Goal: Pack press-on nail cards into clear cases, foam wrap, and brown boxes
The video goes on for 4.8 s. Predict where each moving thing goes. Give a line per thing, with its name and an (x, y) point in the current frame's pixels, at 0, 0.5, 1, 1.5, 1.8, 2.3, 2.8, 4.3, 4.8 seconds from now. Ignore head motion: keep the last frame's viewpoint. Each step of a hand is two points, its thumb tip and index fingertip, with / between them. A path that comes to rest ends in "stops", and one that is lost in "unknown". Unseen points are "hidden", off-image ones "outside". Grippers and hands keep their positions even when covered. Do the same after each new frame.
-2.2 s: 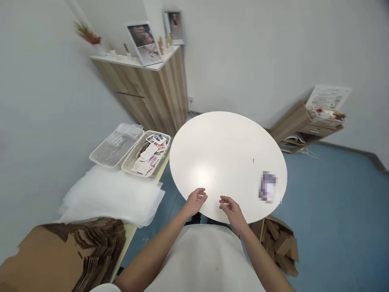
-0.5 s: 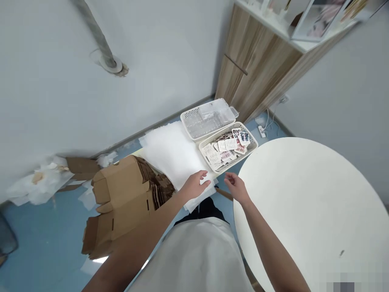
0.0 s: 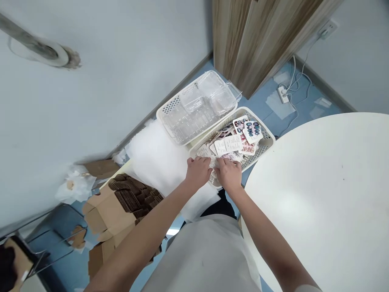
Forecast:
white card of reddish press-on nails: (213, 163) (214, 163) (219, 185) (218, 256) outside outside outside (273, 208) (262, 192)
left hand: (211, 168)/(213, 161) (209, 165)/(211, 157) (210, 187)/(211, 178) (212, 239)/(218, 222) (248, 272)/(248, 244) outside outside (261, 207)/(273, 194) (253, 193)/(261, 183)
right hand: (218, 167)/(218, 161) (220, 166)/(217, 163) (224, 191)/(224, 186) (229, 267)/(228, 249) outside/(261, 286) outside outside (268, 216)/(284, 205) (259, 200)/(272, 189)

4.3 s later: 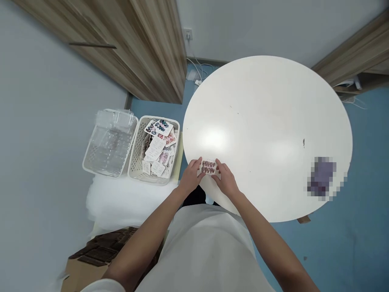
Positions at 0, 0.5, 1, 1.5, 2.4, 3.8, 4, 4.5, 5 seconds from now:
white card of reddish press-on nails: (208, 167) (202, 162) (200, 159) (199, 152) stops
clear hinged plastic case: hidden hidden hidden hidden hidden (120, 117) (120, 117) (120, 117) (127, 126)
left hand: (204, 173)/(204, 158) (197, 168)/(198, 156) (197, 173)/(198, 162) (196, 168)/(197, 156) (204, 193)/(205, 183) (122, 237)/(121, 220) (121, 200)/(122, 187) (115, 137)/(110, 131) unknown
right hand: (214, 175)/(215, 158) (207, 169)/(208, 154) (201, 174)/(201, 163) (200, 168)/(200, 157) (215, 203)/(210, 193) (156, 197)/(154, 193) (144, 168)/(142, 166) (129, 116)/(131, 107) (130, 128)/(132, 119)

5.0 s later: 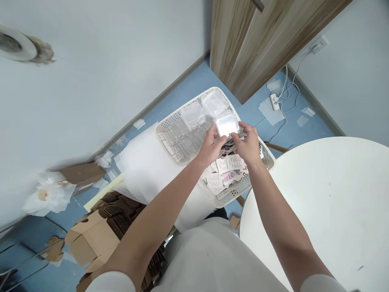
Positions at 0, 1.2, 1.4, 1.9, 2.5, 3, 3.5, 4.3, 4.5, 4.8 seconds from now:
clear hinged plastic case: (228, 126) outside outside outside outside outside outside outside outside outside
right hand: (233, 133)/(238, 123) outside outside outside outside outside outside outside outside outside

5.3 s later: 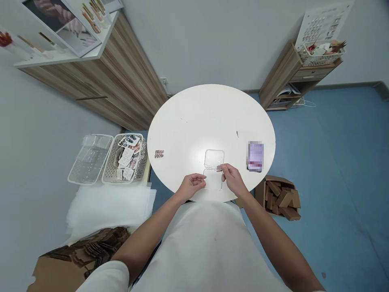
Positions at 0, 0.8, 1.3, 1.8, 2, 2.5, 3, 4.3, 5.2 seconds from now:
white card of reddish press-on nails: (159, 154) (159, 154) (159, 154) (159, 154) (159, 154) (159, 154) (161, 156) (199, 174) (208, 172)
clear hinged plastic case: (213, 170) (209, 170) (209, 167) (208, 164) stops
left hand: (206, 183)/(206, 179) (203, 181)/(203, 176) (203, 182)/(202, 175) (204, 180)/(202, 173) (203, 180)/(200, 174) (165, 170)/(164, 166) (159, 161)/(158, 149) (194, 180)/(196, 167) (203, 178)/(205, 166)
right hand: (223, 166)/(217, 170) (215, 180)/(215, 174) (213, 182)/(214, 174) (212, 181)/(214, 170) (212, 180)/(215, 170) (187, 170)/(188, 160) (164, 161)/(165, 150) (205, 181)/(205, 167) (213, 179)/(212, 166)

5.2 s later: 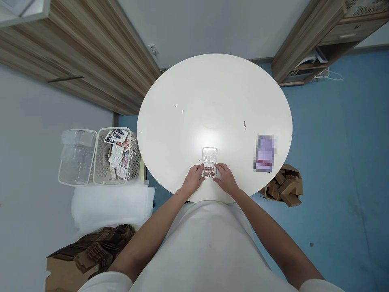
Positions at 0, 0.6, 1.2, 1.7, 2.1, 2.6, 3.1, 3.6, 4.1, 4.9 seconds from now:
white card of reddish press-on nails: (209, 171) (209, 172) (211, 180) (205, 195) (195, 205) (192, 206) (195, 204) (199, 197) (208, 186) (196, 180)
clear hinged plastic case: (210, 162) (209, 163) (211, 172) (206, 186) (196, 197) (192, 206) (194, 204) (199, 196) (208, 185) (195, 180)
left hand: (203, 178)/(206, 164) (204, 176)/(202, 165) (205, 181)/(202, 173) (197, 198)/(197, 184) (185, 202)/(192, 196) (182, 205)/(189, 198) (183, 205)/(192, 196) (193, 205)/(194, 197) (200, 195)/(198, 179) (195, 189)/(189, 172)
right hand: (215, 178)/(214, 165) (215, 177)/(217, 161) (219, 182)/(220, 168) (217, 185)/(214, 175) (206, 197)/(208, 188) (205, 209)/(206, 194) (202, 212)/(208, 197) (205, 206)/(211, 191) (215, 192)/(221, 175) (203, 188)/(200, 176)

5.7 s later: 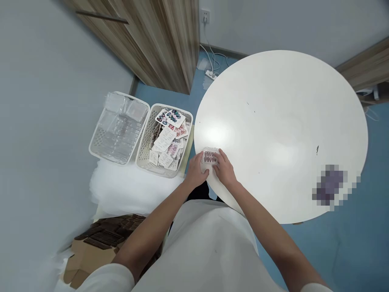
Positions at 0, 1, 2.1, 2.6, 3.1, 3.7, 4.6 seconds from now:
white foam wrap sheet: (134, 191) (134, 191) (134, 191) (134, 191) (131, 192) (131, 187) (142, 200)
left hand: (208, 170)/(205, 152) (208, 169)/(203, 153) (194, 249)/(188, 228) (163, 249)/(161, 231) (151, 197)/(151, 189) (147, 188)/(152, 187) (152, 216)/(149, 207)
right hand: (217, 166)/(213, 153) (211, 170)/(218, 154) (211, 226)/(206, 206) (184, 231)/(180, 218) (158, 202)/(155, 188) (159, 204)/(146, 194) (154, 210)/(150, 201)

